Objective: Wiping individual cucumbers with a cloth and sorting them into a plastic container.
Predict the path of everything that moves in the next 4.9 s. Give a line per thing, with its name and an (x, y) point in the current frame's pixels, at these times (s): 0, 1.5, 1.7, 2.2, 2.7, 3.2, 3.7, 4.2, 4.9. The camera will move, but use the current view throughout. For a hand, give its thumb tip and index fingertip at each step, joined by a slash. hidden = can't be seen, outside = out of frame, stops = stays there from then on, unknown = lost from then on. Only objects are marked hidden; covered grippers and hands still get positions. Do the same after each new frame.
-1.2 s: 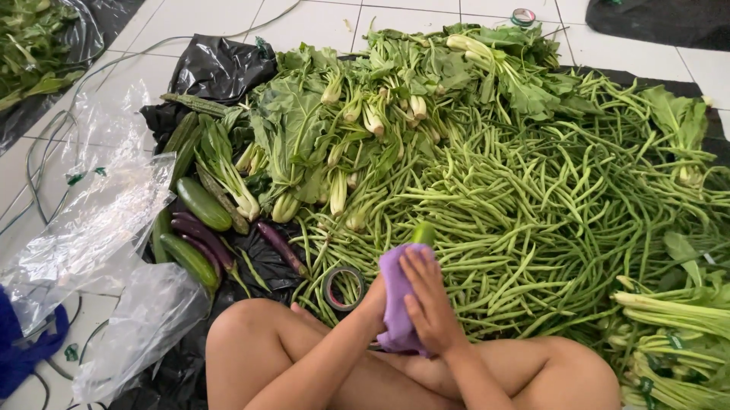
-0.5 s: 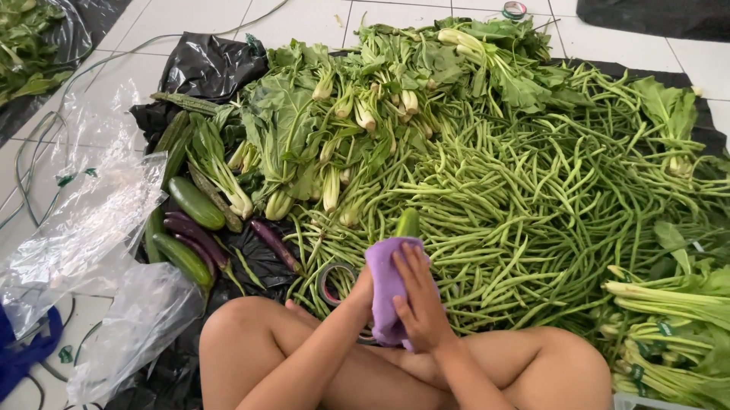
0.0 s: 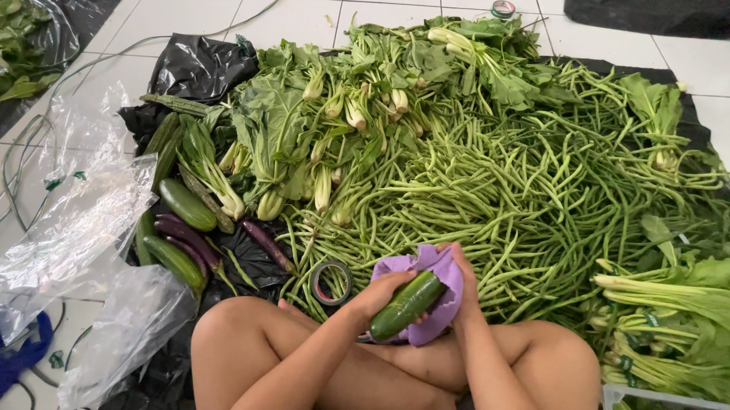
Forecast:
green cucumber: (406, 305) (379, 225) (379, 223) (402, 276) (396, 239) (399, 295) (398, 303) (389, 313) (397, 330)
purple cloth: (433, 292) (405, 281) (404, 284) (392, 297) (391, 286) (409, 281) (419, 291) (428, 299) (426, 302)
left hand: (414, 273)/(420, 283) (376, 241)/(370, 222) (376, 238)/(376, 219) (399, 263)/(409, 248) (392, 262)/(410, 258) (389, 249)/(421, 257) (408, 268)/(415, 276) (405, 294)/(408, 314) (407, 327)/(419, 323)
right hand: (455, 243)/(441, 249) (420, 258)/(425, 241) (422, 269)/(424, 247) (398, 286)/(397, 246) (389, 286)/(399, 241) (410, 260)/(416, 226) (451, 244)/(435, 249) (440, 255)/(426, 252) (455, 257)/(443, 245)

